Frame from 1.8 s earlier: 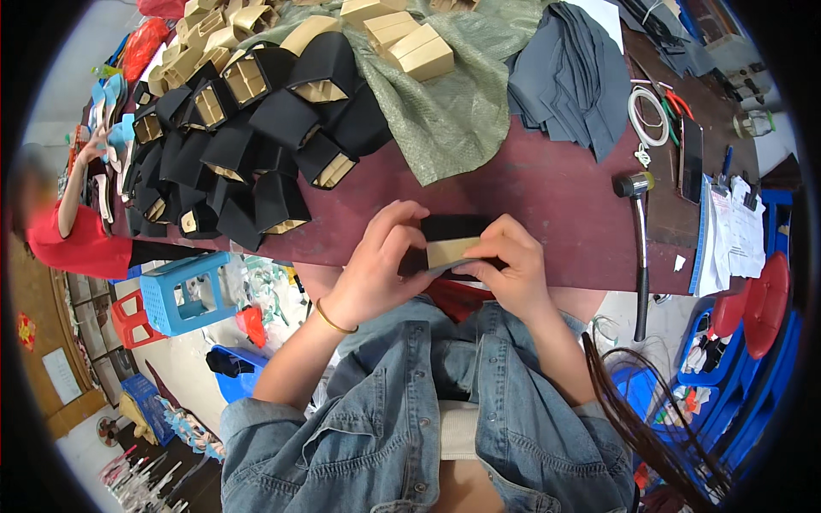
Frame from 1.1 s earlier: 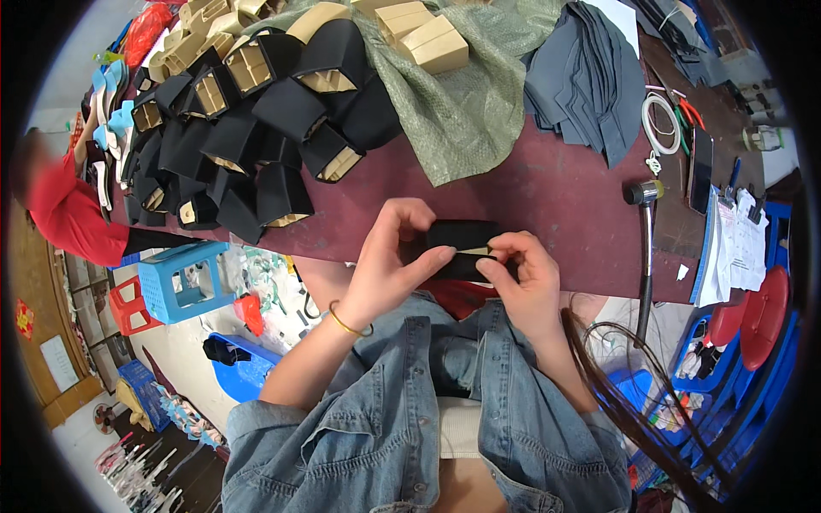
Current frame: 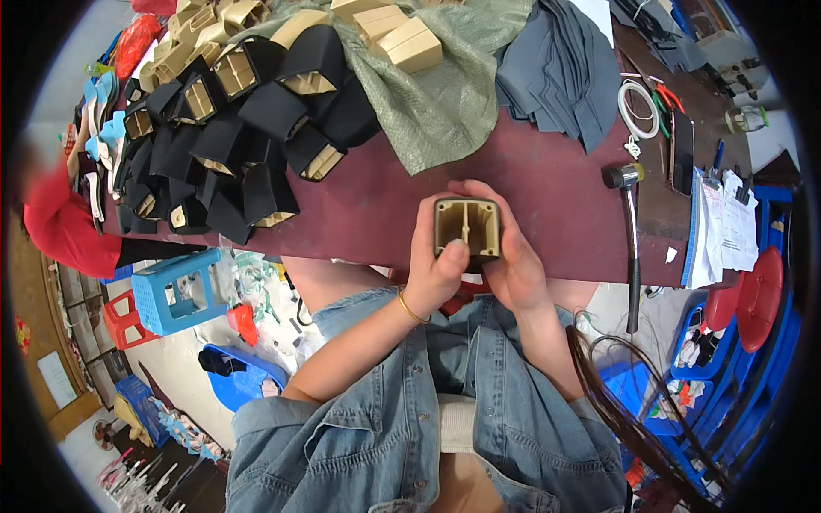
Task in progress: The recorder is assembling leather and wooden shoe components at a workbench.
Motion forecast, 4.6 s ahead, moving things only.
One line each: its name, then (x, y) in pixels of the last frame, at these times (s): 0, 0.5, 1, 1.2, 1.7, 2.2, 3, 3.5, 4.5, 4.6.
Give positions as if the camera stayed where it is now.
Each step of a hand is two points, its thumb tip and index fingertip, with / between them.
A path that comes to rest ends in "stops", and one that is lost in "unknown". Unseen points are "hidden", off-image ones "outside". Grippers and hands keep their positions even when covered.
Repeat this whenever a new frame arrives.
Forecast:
black-covered block heel: (466, 231) (461, 245) (453, 234) (469, 239) (492, 211) (477, 200) (474, 221) (474, 225) (482, 226) (483, 225)
left hand: (464, 244)/(451, 196) (447, 223)/(466, 209) (405, 207)/(462, 197) (437, 208)/(473, 205) (469, 220)/(469, 172) (451, 181)/(470, 156) (487, 234)/(471, 172) (491, 265)/(488, 180) (491, 253)/(493, 193) (492, 252)/(493, 191)
right hand: (480, 237)/(468, 192) (476, 290)/(460, 215) (445, 278)/(479, 190) (454, 267)/(483, 200) (475, 247)/(515, 168) (514, 185)/(481, 156) (487, 197)/(489, 195) (496, 252)/(494, 236) (480, 243)/(503, 187) (477, 250)/(499, 188)

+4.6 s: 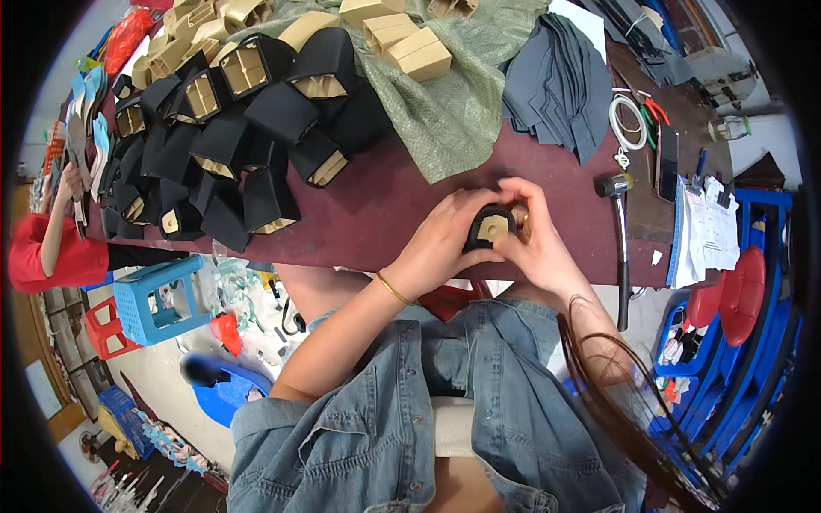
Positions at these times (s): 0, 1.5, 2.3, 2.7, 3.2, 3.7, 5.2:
black-covered block heel: (490, 230) (456, 242) (317, 216) (300, 209) stops
rubber mallet: (621, 230) (615, 217) (621, 213) (634, 207) stops
black fan-shaped leather piece: hidden hidden hidden hidden (466, 116) (514, 79) (446, 164)
left hand: (493, 255)/(496, 197) (449, 268)/(432, 213) (335, 237)/(290, 202) (305, 236)/(240, 210) (427, 33)/(478, 61) outside (431, 267)/(425, 243)
right hand: (482, 254)/(502, 194) (612, 217)/(620, 209) (618, 217)/(624, 203) (585, 86)/(590, 91) (527, 130)/(500, 97) (480, 99)/(477, 81) (456, 167)/(440, 163)

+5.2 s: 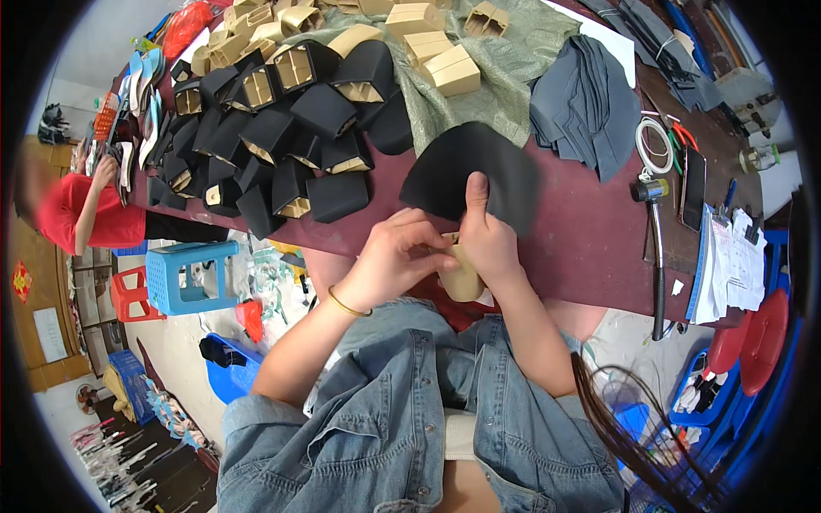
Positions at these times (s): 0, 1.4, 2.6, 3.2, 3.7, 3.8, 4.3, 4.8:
black fan-shaped leather piece: (471, 169) (481, 156) (483, 159) (488, 157) (491, 154) (487, 149) (503, 168) (486, 191)
tan block heel: (460, 272) (456, 266) (453, 267) (455, 267) (454, 265) (451, 265) (458, 266) (477, 305)
left hand: (448, 265)/(445, 241) (444, 264)/(443, 239) (454, 263)/(440, 234) (454, 257)/(442, 237) (454, 259)/(440, 240) (452, 258)/(438, 239) (422, 197)/(434, 204) (434, 241)/(440, 235)
right hand: (478, 172)/(467, 169) (473, 162)/(465, 184) (472, 170)/(459, 201) (477, 167)/(466, 192) (480, 163)/(466, 189) (479, 163)/(467, 192) (511, 172)/(486, 182) (511, 197)/(475, 226)

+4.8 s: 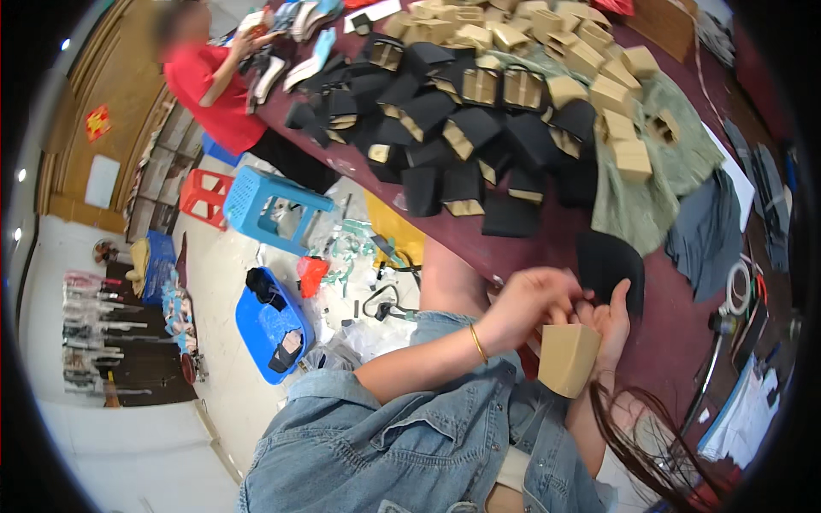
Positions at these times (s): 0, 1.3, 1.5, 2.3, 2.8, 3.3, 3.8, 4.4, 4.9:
black fan-shaped leather piece: (611, 265) (642, 277) (684, 312) (612, 301) (610, 297) (598, 305) (505, 296) (466, 254) (535, 367)
tan block heel: (567, 358) (514, 326) (537, 314) (549, 278) (546, 269) (537, 253) (552, 231) (526, 175) (586, 276)
left hand: (562, 289)/(567, 286) (502, 271)/(549, 316) (516, 267)/(560, 290) (504, 246)/(546, 250) (560, 278)/(541, 242) (545, 295)/(532, 219) (496, 200)/(539, 196) (542, 185)/(499, 126) (567, 325)/(587, 224)
right hand: (626, 279)/(591, 291) (622, 285)/(620, 261) (672, 319)/(665, 279) (584, 296)/(586, 290) (602, 295)/(612, 280) (645, 302)/(641, 295) (484, 377)/(481, 350) (445, 444)/(436, 390) (561, 405)/(581, 319)

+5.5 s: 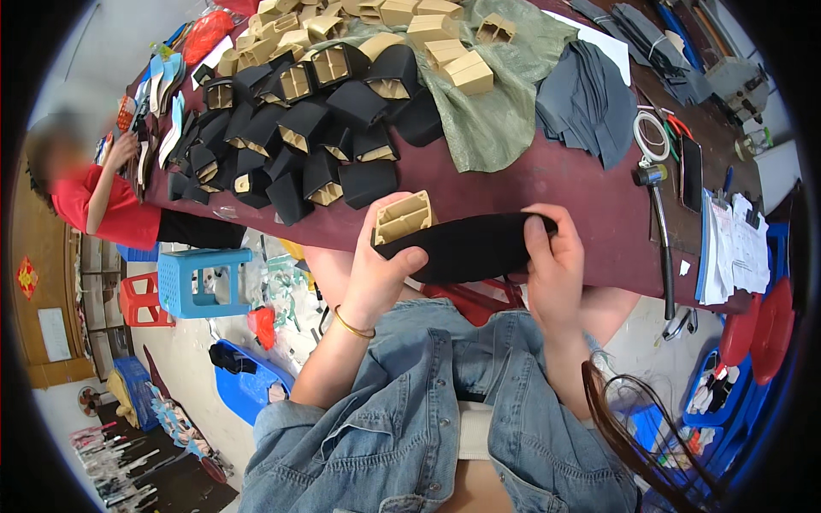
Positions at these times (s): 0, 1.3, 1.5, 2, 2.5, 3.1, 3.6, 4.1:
black fan-shaped leather piece: (472, 248) (476, 266) (471, 273) (486, 245) (482, 225) (487, 240) (487, 238) (491, 231)
tan block heel: (405, 222) (439, 257) (444, 261) (487, 229) (482, 233) (487, 240) (487, 207) (495, 213)
left hand: (429, 258)/(408, 196) (448, 300)/(447, 223) (432, 298)/(458, 227) (468, 258)/(473, 215) (463, 248)/(455, 241) (475, 264)/(485, 220) (481, 215)/(487, 187) (499, 221)/(494, 194)
right hand: (525, 220)/(516, 215) (480, 183)/(496, 215) (466, 184)/(481, 225) (499, 246)/(510, 234) (481, 249)/(491, 242) (499, 260)/(514, 224) (495, 225)/(509, 180) (497, 217)/(510, 184)

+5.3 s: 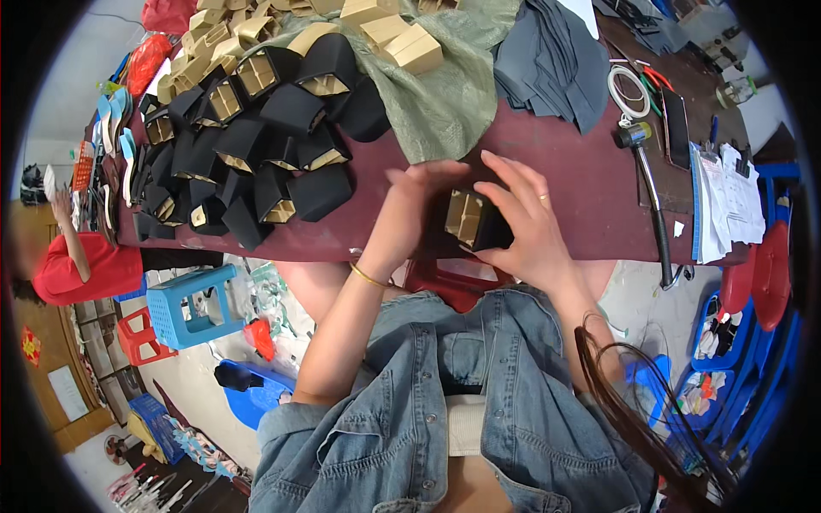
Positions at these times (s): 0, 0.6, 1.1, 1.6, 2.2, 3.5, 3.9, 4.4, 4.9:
black fan-shaped leather piece: (489, 226) (473, 211) (478, 218) (479, 218) (468, 219) (148, 146) (172, 144) (172, 142) (318, 178)
tan block heel: (476, 219) (473, 191) (477, 196) (483, 198) (468, 219) (147, 152) (170, 150) (170, 147) (318, 178)
left hand: (423, 175)/(468, 178) (459, 177)/(468, 153) (474, 193)/(480, 161) (478, 201)/(459, 139) (470, 252)/(452, 185) (148, 144)/(123, 172) (169, 146)/(146, 164) (154, 173)/(148, 179) (284, 204)/(280, 163)
right hand: (473, 244)/(482, 180) (495, 176)/(480, 144) (494, 173)/(495, 178) (484, 222)/(478, 172) (474, 270)/(478, 196) outside outside outside (630, 185)/(648, 170)

